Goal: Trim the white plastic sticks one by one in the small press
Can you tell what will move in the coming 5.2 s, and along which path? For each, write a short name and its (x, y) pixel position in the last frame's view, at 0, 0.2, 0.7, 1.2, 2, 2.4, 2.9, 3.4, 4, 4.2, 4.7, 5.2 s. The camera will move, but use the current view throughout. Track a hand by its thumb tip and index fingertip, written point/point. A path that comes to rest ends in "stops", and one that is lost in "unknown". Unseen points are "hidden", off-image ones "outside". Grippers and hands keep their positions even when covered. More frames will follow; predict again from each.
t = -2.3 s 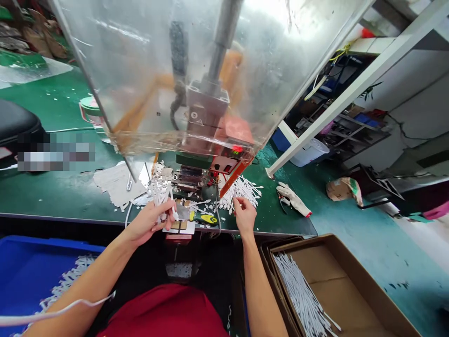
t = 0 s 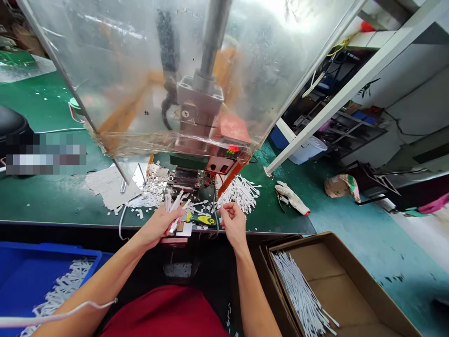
bundle of white plastic sticks: (173, 207) (164, 209) (152, 211) (152, 213) (168, 204) (184, 202) (166, 207) (130, 224) (127, 224) (123, 224) (121, 227) (121, 229)
scraper with yellow and black handle: (194, 217) (194, 217) (194, 217) (194, 217) (194, 217) (196, 216) (199, 218) (220, 203) (201, 193) (202, 203) (206, 198) (181, 209)
white plastic stick: (218, 208) (199, 204) (188, 207) (189, 204) (189, 205) (191, 198) (177, 201) hidden hidden hidden hidden hidden
left hand: (186, 207)/(178, 219) (175, 207)/(179, 212) (166, 210)/(169, 215) (166, 209)/(169, 216) (180, 202)/(177, 216) (193, 202)/(191, 211) (177, 209)/(174, 221) (148, 216)/(148, 230) (144, 217)/(151, 219) (140, 217)/(148, 216) (139, 218)/(146, 218) (137, 222)/(141, 222)
right hand: (220, 206)/(222, 209) (198, 204)/(201, 210) (191, 195)/(193, 204) (190, 196)/(192, 203) (190, 194)/(193, 203) (196, 215)/(195, 214) (204, 224)/(201, 217) (223, 210)/(220, 203) (202, 201)/(197, 196) (201, 210)/(198, 203) (206, 209)/(202, 200) (181, 216)/(178, 207)

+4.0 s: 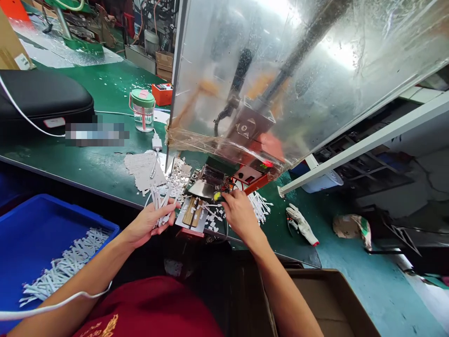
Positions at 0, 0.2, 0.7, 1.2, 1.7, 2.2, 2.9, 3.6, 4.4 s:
bundle of white plastic sticks: (161, 206) (157, 206) (155, 207) (155, 209) (167, 211) (171, 207) (161, 202) (160, 203) (184, 195)
scraper with yellow and black handle: (217, 196) (215, 205) (220, 202) (194, 207) (200, 215) stops
white plastic stick: hidden hidden hidden hidden hidden (263, 197) (204, 202) (194, 197) (196, 196)
left hand: (177, 204)/(179, 208) (173, 204)/(176, 204) (171, 204)/(174, 206) (169, 207)/(170, 208) (181, 209)/(182, 204) (184, 204)/(179, 211) (174, 198)/(170, 208) (173, 199)/(170, 209) (199, 196)/(197, 200)
right hand: (223, 203)/(219, 198) (221, 212)/(218, 204) (226, 211)/(223, 203) (200, 213)/(198, 203) (258, 208)/(253, 208) (259, 198)/(258, 200) (204, 197)/(206, 206) (195, 191)/(197, 199) (236, 206)/(234, 209)

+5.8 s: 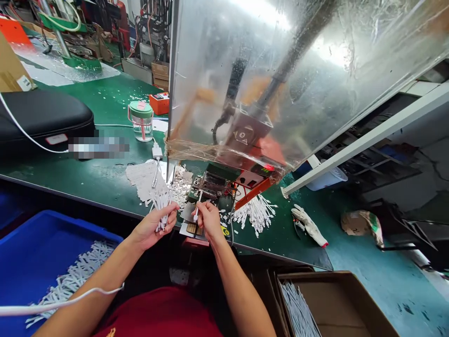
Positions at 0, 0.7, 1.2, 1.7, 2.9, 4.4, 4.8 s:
bundle of white plastic sticks: (163, 212) (179, 201) (187, 201) (186, 204) (172, 210) (173, 209) (168, 208)
white plastic stick: hidden hidden hidden (271, 210) (201, 207) hidden hidden
white plastic stick: hidden hidden hidden hidden hidden (262, 218) (219, 221)
left hand: (176, 205)/(178, 210) (193, 204)/(193, 203) (203, 204)/(199, 209) (199, 208)/(190, 217) (186, 208)/(187, 214) (186, 203)/(182, 207) (180, 206)/(181, 204)
right hand: (198, 201)/(199, 210) (197, 199)/(197, 209) (271, 208)/(267, 208) (270, 208)/(269, 208) (203, 197)/(204, 206) (262, 214)/(261, 210) (224, 220)/(218, 218)

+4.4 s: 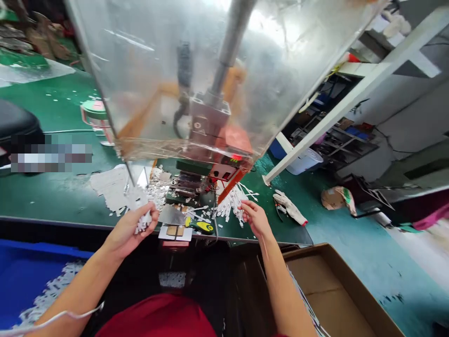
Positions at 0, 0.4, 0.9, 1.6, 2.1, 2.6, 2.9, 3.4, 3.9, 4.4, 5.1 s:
bundle of white plastic sticks: (142, 214) (138, 214) (138, 215) (145, 210) (161, 204) (164, 205) (146, 209) (138, 217) (143, 218) (161, 209) (165, 205)
white plastic stick: (241, 208) (194, 218) (177, 209) (176, 208) (178, 205) (179, 202) hidden hidden hidden hidden hidden
white plastic stick: hidden hidden hidden hidden hidden (243, 186) (251, 187) (180, 207) (179, 207) (180, 205) (180, 203)
left hand: (156, 205)/(153, 210) (152, 209)/(154, 207) (152, 210)/(154, 209) (163, 205)/(158, 216) (180, 207)/(180, 206) (184, 205)/(177, 212) (163, 204)/(160, 214) (153, 210)/(156, 212) (159, 211)/(161, 216) (176, 204)/(178, 207) (184, 204)/(180, 211)
right hand: (241, 204)/(240, 201) (198, 216)/(193, 215) (177, 196)/(176, 206) (176, 195)/(174, 204) (238, 200)/(236, 204) (244, 189)/(243, 190) (249, 190)/(249, 194) (180, 201)/(182, 210) (179, 199)/(182, 208) (181, 205)/(182, 209) (244, 185)/(242, 185)

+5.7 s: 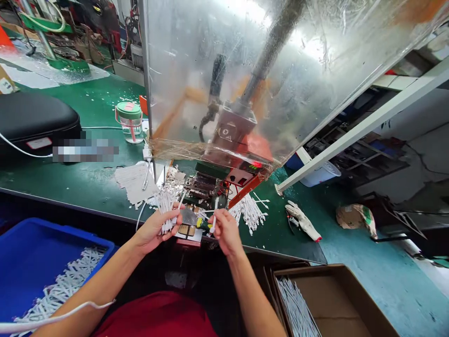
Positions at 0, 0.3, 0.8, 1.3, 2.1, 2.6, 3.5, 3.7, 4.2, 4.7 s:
bundle of white plastic sticks: (166, 212) (159, 214) (160, 213) (179, 205) (182, 202) (170, 209) (163, 212) (163, 212) (174, 207) (184, 206)
white plastic stick: (215, 214) (197, 208) (196, 208) (196, 207) (197, 202) (187, 201) hidden hidden hidden hidden
white plastic stick: hidden hidden hidden hidden (260, 202) (264, 205) (197, 210) (197, 208) (196, 209) (198, 205)
left hand: (181, 210)/(183, 209) (174, 210)/(173, 215) (176, 210)/(171, 220) (195, 207)/(193, 213) (200, 206)/(192, 212) (188, 209)/(182, 217) (178, 207)/(176, 214) (179, 208)/(179, 214) (191, 209)/(192, 208) (201, 209)/(197, 213)
right hand: (216, 211)/(217, 218) (198, 202)/(200, 210) (196, 200)/(199, 208) (197, 201)/(198, 209) (265, 205)/(265, 207) (265, 205)/(264, 208) (200, 201)/(202, 210) (199, 200)/(201, 208) (199, 199)/(200, 208) (253, 204)/(252, 208)

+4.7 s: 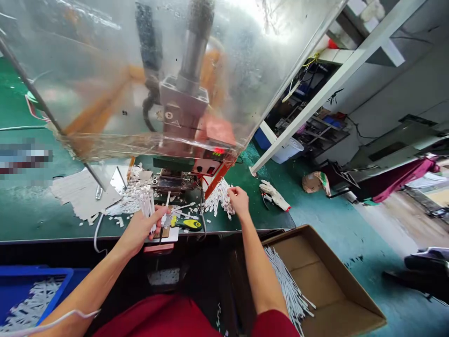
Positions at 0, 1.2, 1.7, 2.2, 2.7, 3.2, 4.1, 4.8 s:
bundle of white plastic sticks: (148, 209) (122, 226) (126, 223) (150, 209) (151, 210) (142, 216) (122, 223) (152, 209)
white plastic stick: hidden hidden hidden hidden hidden (237, 190) (172, 207) (172, 207)
left hand: (168, 208)/(167, 213) (138, 219)/(141, 214) (144, 215)/(140, 225) (170, 209)/(168, 211) (173, 210)/(166, 215) (164, 223)/(156, 228) (140, 217)/(140, 219) (169, 207)/(170, 209)
right hand: (227, 191)/(227, 194) (169, 201)/(172, 209) (168, 201)/(172, 208) (176, 204)/(178, 211) (238, 194)/(237, 196) (236, 190)/(238, 191) (170, 200)/(175, 209) (171, 201)/(174, 209)

